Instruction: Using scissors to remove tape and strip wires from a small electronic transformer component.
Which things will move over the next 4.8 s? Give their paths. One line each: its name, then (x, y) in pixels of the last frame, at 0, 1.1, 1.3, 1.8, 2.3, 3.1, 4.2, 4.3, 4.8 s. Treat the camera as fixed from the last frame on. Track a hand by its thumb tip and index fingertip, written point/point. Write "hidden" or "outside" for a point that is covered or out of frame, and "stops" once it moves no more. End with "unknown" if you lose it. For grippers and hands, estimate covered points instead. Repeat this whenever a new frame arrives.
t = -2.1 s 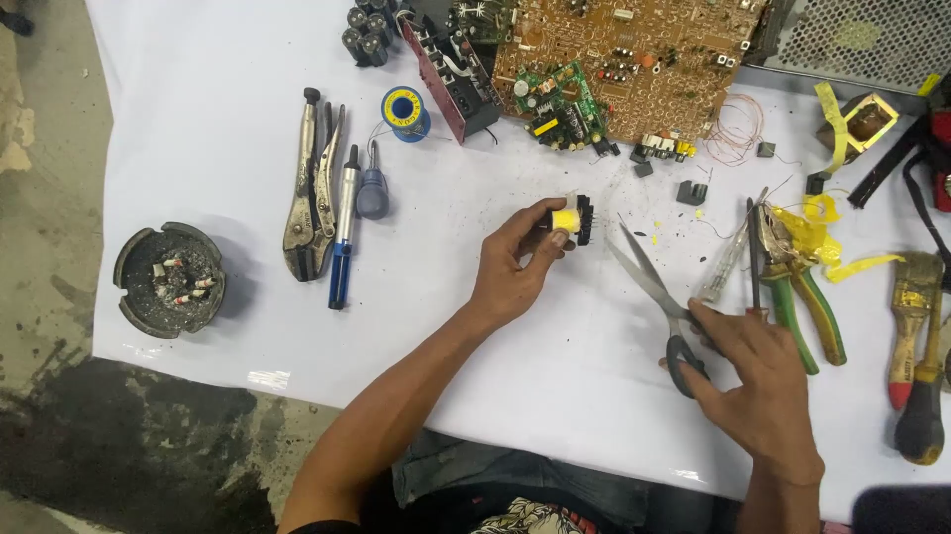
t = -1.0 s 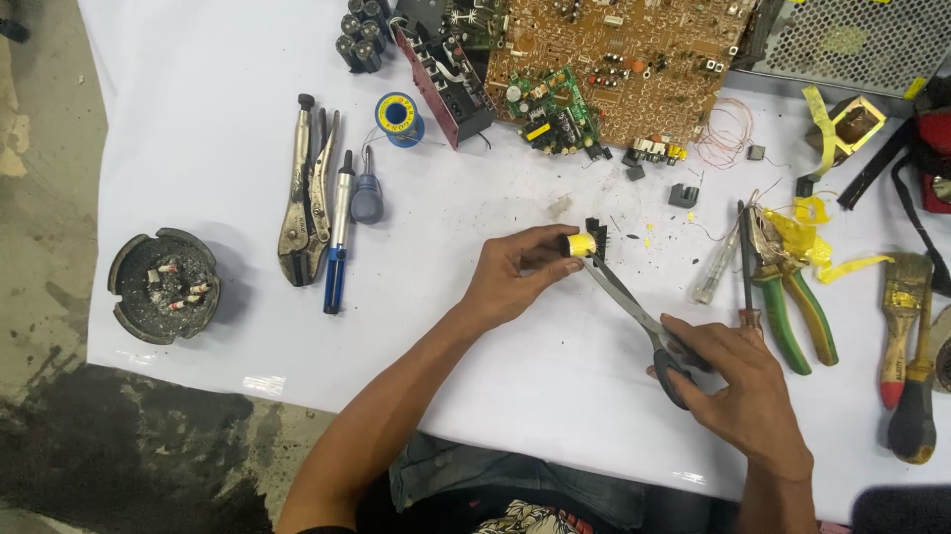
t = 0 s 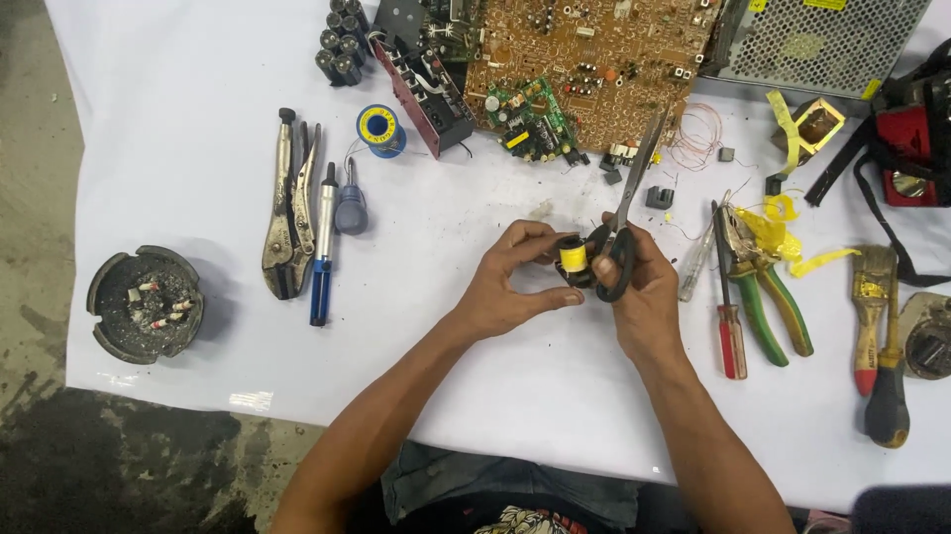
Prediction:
small black transformer with yellow tape: (574, 261) (572, 261) (572, 262) (547, 244) (557, 251) (561, 258) (571, 273) stops
black-handled scissors: (623, 217) (640, 221) (644, 217) (639, 286) (622, 353) (624, 355) (660, 365) (661, 365) (636, 365)
left hand: (579, 296)/(573, 238) (581, 301)/(588, 252) (575, 282)/(591, 250) (537, 259)/(562, 236) (548, 264)/(570, 250) (551, 270)/(570, 258) (560, 282)/(588, 262) (558, 281)/(586, 262) (552, 279)/(580, 261)
right hand: (590, 257)/(604, 218) (598, 254)/(616, 225) (600, 254)/(622, 224) (621, 351)/(637, 278) (669, 413)/(598, 366) (643, 409)/(603, 360) (735, 403)/(639, 380) (735, 404)/(639, 380) (698, 424)/(617, 379)

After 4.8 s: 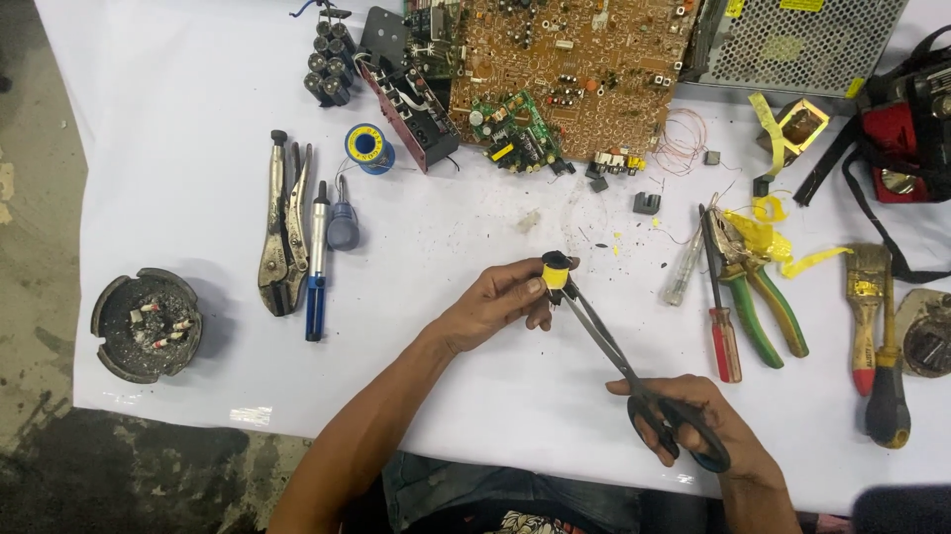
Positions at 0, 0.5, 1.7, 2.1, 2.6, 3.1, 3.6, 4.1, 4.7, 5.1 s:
black-handled scissors: (627, 372) (615, 376) (619, 383) (609, 386) (622, 380) (643, 379) (627, 385) (598, 380) (615, 381) (641, 385)
right hand: (688, 432)/(610, 387) (629, 435)/(597, 378) (657, 437)/(598, 385) (611, 442)/(592, 378) (666, 430)/(598, 390) (701, 414)/(620, 387) (655, 433)/(600, 386) (598, 430)/(582, 369) (645, 431)/(589, 387) (707, 414)/(616, 401)

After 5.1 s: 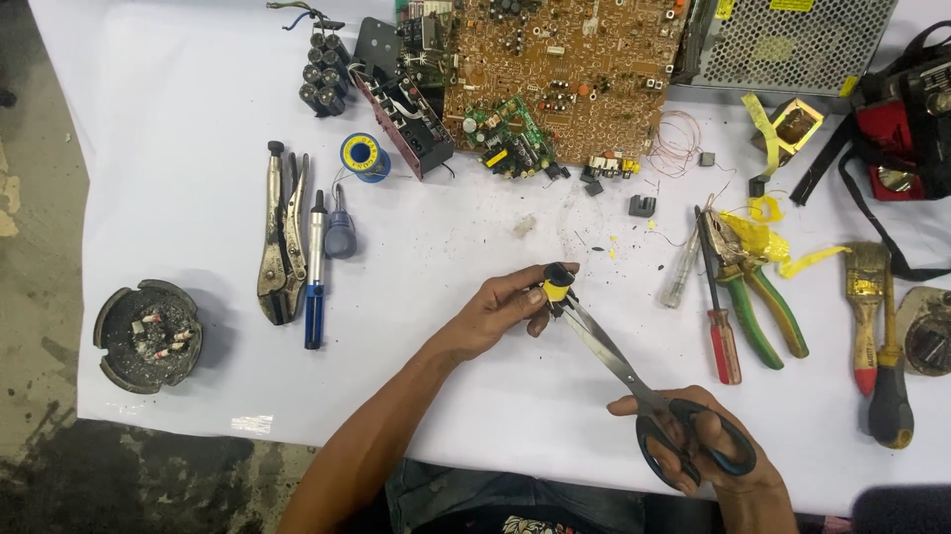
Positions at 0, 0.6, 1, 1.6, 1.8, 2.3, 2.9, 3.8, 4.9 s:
black-handled scissors: (639, 389) (629, 393) (636, 390) (624, 384) (615, 383) (629, 384) (626, 392) (610, 390) (618, 388)
right hand: (704, 417)/(614, 405) (684, 434)/(601, 405) (698, 428)/(610, 404) (685, 423)/(597, 394) (664, 437)/(592, 389) (677, 424)/(604, 395) (648, 436)/(599, 398) (597, 425)/(598, 382) (645, 435)/(593, 395)

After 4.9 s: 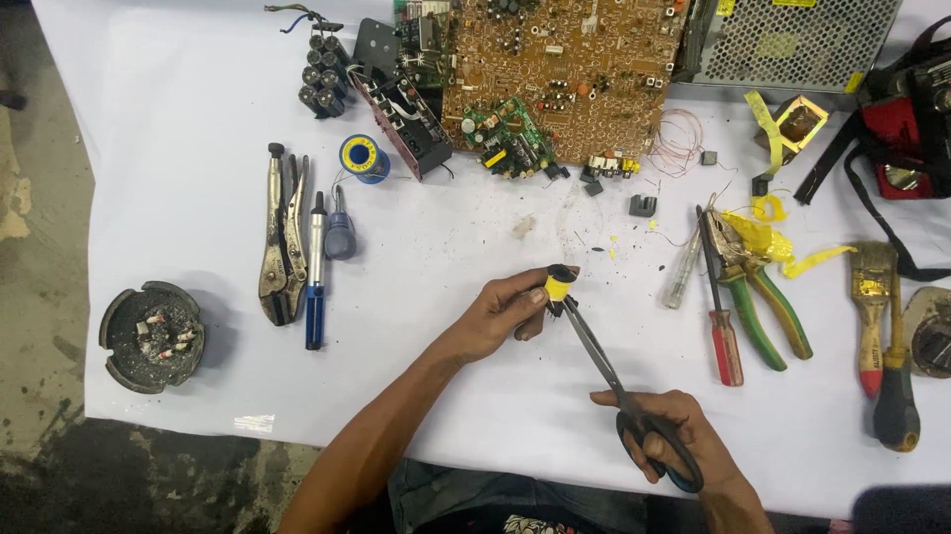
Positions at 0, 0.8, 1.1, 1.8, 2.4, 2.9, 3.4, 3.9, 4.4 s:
left hand: (544, 294)/(573, 276) (547, 298)/(576, 280) (546, 297)/(574, 282) (545, 296)/(576, 281) (547, 299)/(578, 281) (547, 297)/(578, 280) (549, 299)/(580, 279) (549, 295)/(580, 275) (549, 297)/(561, 309)
right hand: (644, 438)/(593, 396) (627, 437)/(603, 393) (614, 439)/(598, 393) (634, 438)/(597, 392) (649, 435)/(602, 399) (634, 439)/(600, 393) (613, 441)/(600, 388) (602, 438)/(599, 379) (600, 435)/(612, 378)

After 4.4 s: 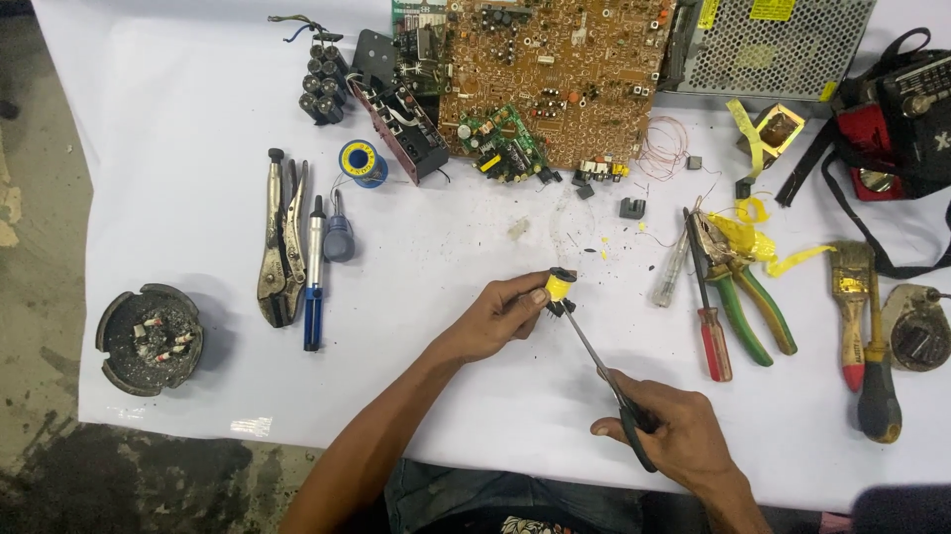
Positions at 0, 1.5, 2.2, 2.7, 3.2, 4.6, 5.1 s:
black-handled scissors: (612, 387) (629, 393) (653, 365) (623, 404) (622, 401) (615, 393) (630, 397)
left hand: (545, 296)/(557, 308) (544, 301)/(572, 281) (549, 309)/(577, 295) (548, 299)/(569, 296) (547, 299)/(572, 291) (545, 292)/(566, 287) (547, 290)/(572, 281)
right hand: (596, 433)/(606, 376) (623, 442)/(604, 385) (621, 411)/(639, 350) (647, 467)/(593, 418) (642, 447)/(591, 412) (599, 443)/(598, 383) (666, 453)/(599, 413)

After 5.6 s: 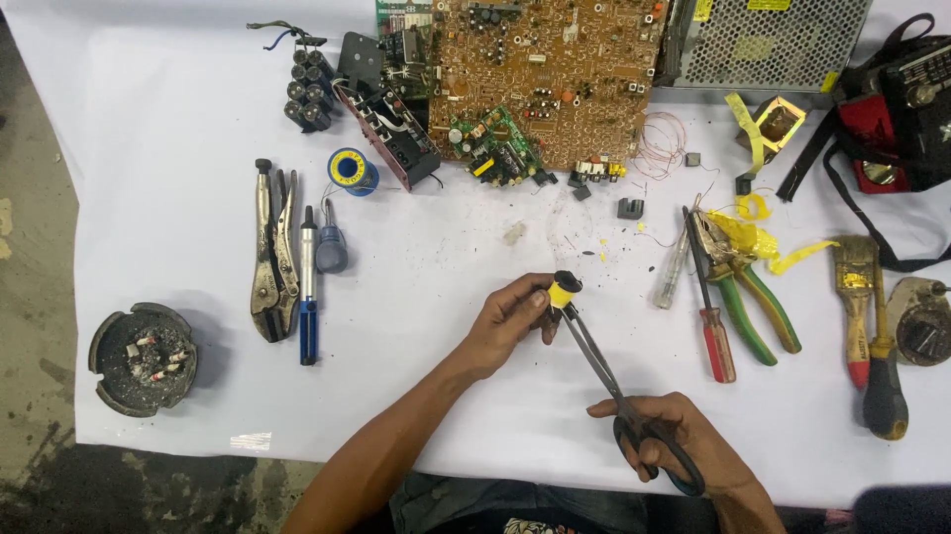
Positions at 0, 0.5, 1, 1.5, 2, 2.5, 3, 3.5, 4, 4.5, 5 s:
small black transformer with yellow tape: (562, 294) (565, 297) (567, 297) (577, 306) stops
black-handled scissors: (620, 398) (621, 398) (628, 401) (652, 407) (648, 408) (635, 407) (628, 404) (634, 410) (643, 410) (638, 411) (633, 407)
left hand: (544, 296)/(569, 287) (547, 299)/(572, 291) (549, 303)/(570, 292) (561, 311)/(579, 302) (555, 304)/(578, 296) (556, 309)/(578, 295) (555, 309)/(577, 298) (557, 313)/(578, 301) (564, 315)/(581, 303) (562, 316)/(584, 305) (556, 311)/(578, 299)
right hand: (635, 452)/(589, 411) (657, 445)/(593, 412) (637, 453)/(602, 415) (673, 452)/(628, 428) (661, 462)/(623, 421) (659, 470)/(607, 429) (648, 461)/(604, 425) (624, 464)/(616, 421) (634, 457)/(629, 436) (632, 462)/(621, 430) (654, 463)/(611, 429)

